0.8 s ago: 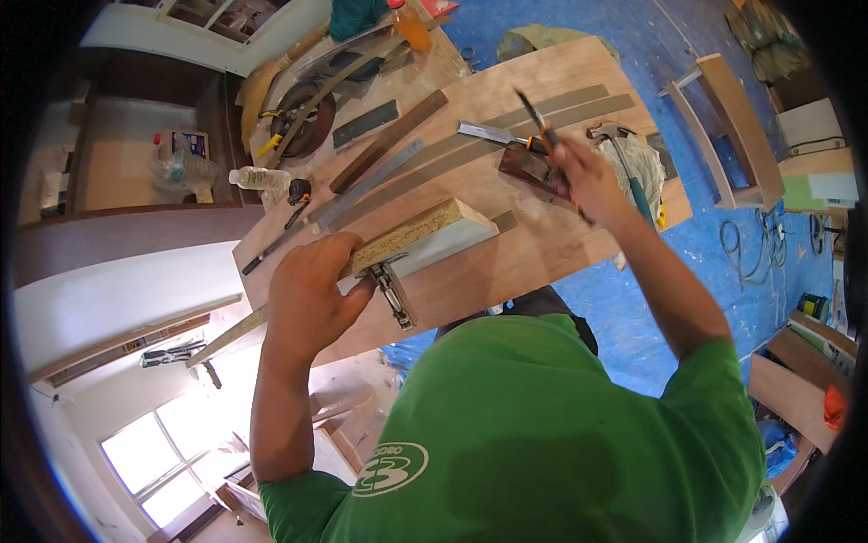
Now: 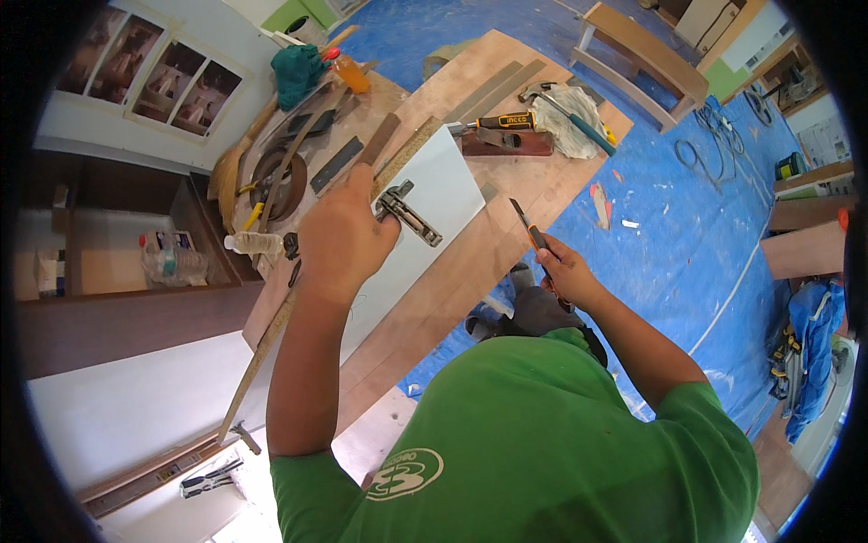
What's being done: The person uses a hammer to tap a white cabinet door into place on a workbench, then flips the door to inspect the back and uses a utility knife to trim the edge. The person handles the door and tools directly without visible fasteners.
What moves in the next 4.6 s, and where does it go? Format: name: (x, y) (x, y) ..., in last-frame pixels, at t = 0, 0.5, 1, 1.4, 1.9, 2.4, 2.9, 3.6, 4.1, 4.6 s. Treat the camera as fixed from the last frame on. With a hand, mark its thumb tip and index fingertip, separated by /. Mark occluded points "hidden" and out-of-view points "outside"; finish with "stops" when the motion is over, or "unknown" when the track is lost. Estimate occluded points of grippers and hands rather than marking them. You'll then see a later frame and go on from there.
white cabinet door with hinges: (400, 251) (407, 229) (409, 226) (409, 231) (411, 232) (409, 235) (412, 227) stops
black and orange utility knife: (540, 244) (536, 239) (532, 238) (520, 232) (507, 231) (502, 227) (505, 227) (504, 228) (509, 233) (516, 234)
left hand: (387, 219)/(365, 196) (372, 226)/(353, 191) (372, 230)/(355, 193) (373, 238)/(357, 196) (380, 246)/(364, 204) (377, 242)/(359, 207) (383, 242)/(365, 211) (387, 243)/(364, 209) stops
right hand: (539, 250)/(532, 243) (543, 231)/(530, 236) (534, 255)/(525, 239) (524, 244)/(515, 226) (513, 237)/(505, 225) (513, 235)/(504, 228) (516, 238)/(506, 226) (514, 235)/(506, 223) (520, 243)/(512, 232) (527, 244)/(518, 232)

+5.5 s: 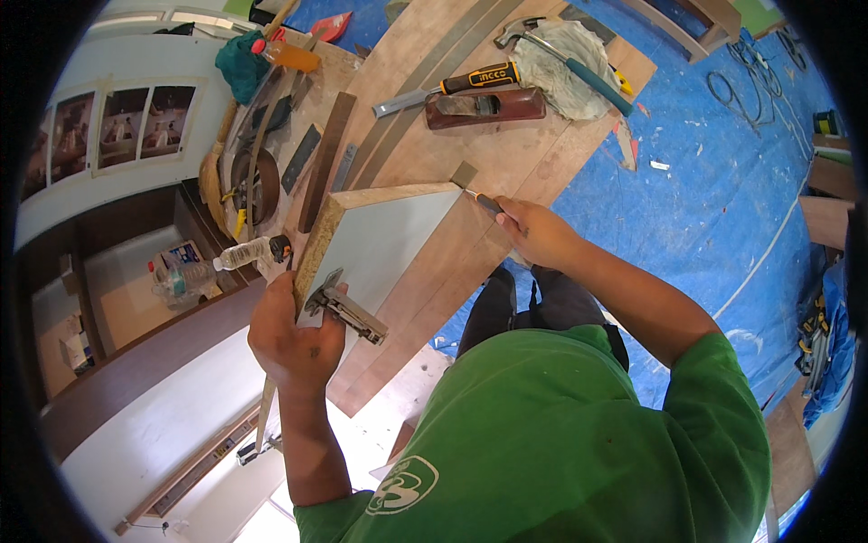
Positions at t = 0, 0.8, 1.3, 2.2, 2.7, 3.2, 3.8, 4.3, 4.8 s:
black and orange utility knife: (492, 208) (504, 219) (511, 226) (491, 212) (494, 210) (508, 218) (491, 205) (494, 207) (506, 215)
right hand: (502, 219)/(496, 201) (514, 232)/(509, 218) (520, 239)/(518, 229) (498, 222)/(495, 214) (503, 222)/(501, 214) (517, 232)/(514, 220) (498, 215)/(498, 209) (500, 220)/(501, 215) (517, 233)/(517, 224)

